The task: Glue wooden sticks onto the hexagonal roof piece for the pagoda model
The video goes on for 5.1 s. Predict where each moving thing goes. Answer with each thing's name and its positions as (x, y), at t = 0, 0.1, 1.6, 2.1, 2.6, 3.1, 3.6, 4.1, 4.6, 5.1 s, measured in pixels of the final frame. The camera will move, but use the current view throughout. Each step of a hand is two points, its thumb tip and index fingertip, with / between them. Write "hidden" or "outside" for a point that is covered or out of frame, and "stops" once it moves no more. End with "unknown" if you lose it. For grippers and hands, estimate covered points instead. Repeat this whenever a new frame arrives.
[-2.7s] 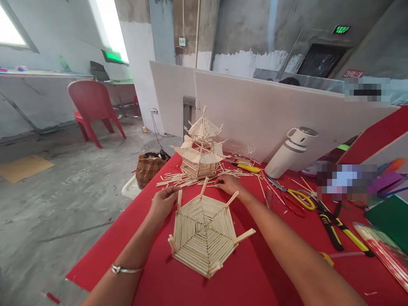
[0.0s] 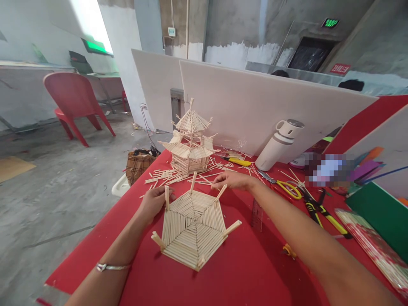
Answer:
thin wooden stick: (204, 183) (203, 183) (201, 186) (201, 180) (198, 169) (201, 167) (201, 170) stops
left hand: (179, 192)/(174, 194) (178, 192)/(174, 193) (191, 189)/(194, 182) (193, 184)/(194, 186) (196, 171)/(194, 173) (196, 168)/(194, 175) (196, 170)/(195, 172) (196, 169)/(195, 172) (194, 167)/(193, 173) (193, 168)/(193, 173)
right hand: (213, 189)/(213, 191) (212, 191)/(210, 191) (211, 193)/(210, 194) (209, 185)/(208, 186) (203, 169)/(207, 172) (208, 167)/(208, 168) (207, 165)/(208, 169) stops

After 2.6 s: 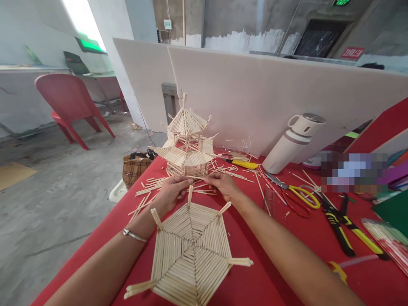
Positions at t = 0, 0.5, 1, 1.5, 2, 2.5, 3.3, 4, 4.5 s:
right hand: (202, 178)/(207, 180) (208, 175)/(209, 174) (206, 172)/(208, 176) (205, 171)/(207, 176) (205, 170)/(207, 176) (207, 169)/(207, 174) (209, 168)/(208, 174) (208, 169)/(208, 174) (211, 174)/(211, 177)

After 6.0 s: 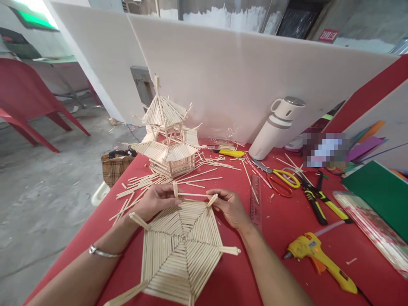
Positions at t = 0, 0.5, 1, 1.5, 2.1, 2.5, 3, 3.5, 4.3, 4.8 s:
hexagonal stick platform with posts: (182, 245) (182, 245) (182, 245) (184, 243) (185, 243) (184, 243) (184, 245) (185, 244) (185, 243) (189, 221)
thin wooden stick: (194, 196) (194, 196) (195, 199) (195, 199) (196, 200) (194, 200) (193, 201) (193, 201) (192, 201) (185, 186)
left hand: (181, 202)/(181, 198) (185, 197)/(182, 201) (186, 199)/(184, 202) (186, 199)/(183, 202) (187, 199)/(185, 200) (186, 200)/(185, 200) (184, 203)/(185, 201) (185, 202)/(183, 202) (184, 202)/(181, 204) (177, 190)/(174, 190)
right hand: (209, 198)/(207, 195) (211, 199)/(208, 197) (214, 209)/(207, 199) (205, 206)/(205, 203) (205, 203)/(204, 204) (204, 204)/(204, 204) (203, 204)/(203, 205) (203, 204)/(203, 205) (201, 203)/(203, 204) (194, 185)/(195, 185)

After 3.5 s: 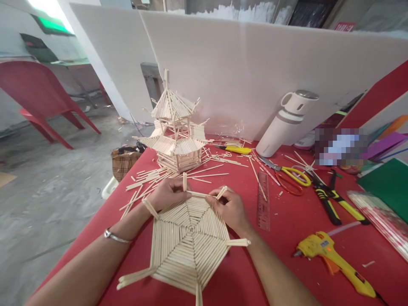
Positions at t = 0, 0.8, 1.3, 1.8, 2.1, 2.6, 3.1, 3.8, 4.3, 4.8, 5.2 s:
hexagonal stick platform with posts: (191, 235) (190, 235) (194, 214) (196, 215) (196, 223) stops
thin wooden stick: (199, 194) (198, 194) (191, 180) (191, 180) (197, 184) hidden hidden hidden hidden hidden hidden
clear plastic ruler: (263, 201) (263, 201) (263, 201) (263, 201) (263, 201) (265, 200) (232, 144) (215, 142) (215, 142) (217, 138) (232, 128)
left hand: (192, 195)/(189, 195) (191, 194)/(188, 197) (184, 183)/(180, 184) (186, 183)/(183, 182) (188, 189)/(184, 190) stops
right hand: (209, 198)/(209, 199) (208, 197)/(209, 198) (200, 179)/(201, 179) (200, 178)/(201, 178) (207, 188)/(203, 182) (256, 193)/(266, 185) (234, 145)/(232, 147) (211, 146)/(211, 149) (211, 146)/(211, 148) (211, 145)/(211, 149) (230, 132)/(229, 140)

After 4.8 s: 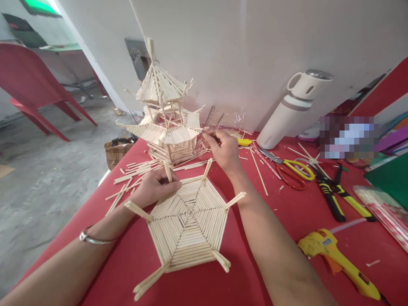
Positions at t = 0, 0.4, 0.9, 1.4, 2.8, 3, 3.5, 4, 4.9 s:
clear plastic ruler: (210, 126) (227, 111) (228, 123) (212, 132) (209, 133) (209, 133) (209, 133) (206, 130) (206, 129)
right hand: (204, 135)/(205, 139) (225, 118)/(224, 128) (229, 127)/(232, 126) (209, 140)/(210, 139) (207, 141)/(207, 139) (207, 142)/(207, 139) (207, 142)/(206, 139) (205, 140)/(203, 139) (204, 139)/(202, 138)

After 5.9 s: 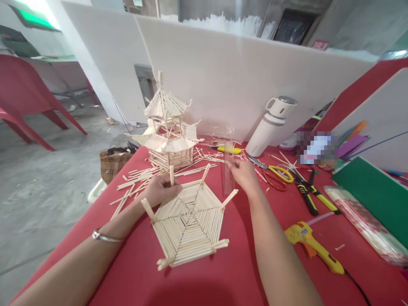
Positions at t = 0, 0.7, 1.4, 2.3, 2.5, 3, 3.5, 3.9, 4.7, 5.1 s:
hexagonal stick platform with posts: (189, 219) (194, 231) stops
clear plastic ruler: (229, 166) (224, 182) (212, 160) (216, 162) (218, 163) (219, 163) (220, 162) (219, 162) (227, 175) (221, 173)
left hand: (181, 188)/(178, 189) (179, 196)/(177, 199) (179, 196)/(178, 202) (179, 198)/(179, 203) (179, 198)/(179, 203) (180, 198)/(180, 201) (179, 198)/(177, 203) (180, 198)/(180, 201) stops
right hand: (227, 164)/(226, 168) (221, 186)/(227, 190) (211, 169)/(209, 174) (211, 172)/(211, 177) (212, 174)/(212, 177) (213, 174)/(213, 177) (213, 173)/(213, 177) (213, 173)/(212, 177) (227, 170)/(229, 167) (200, 192)/(201, 173)

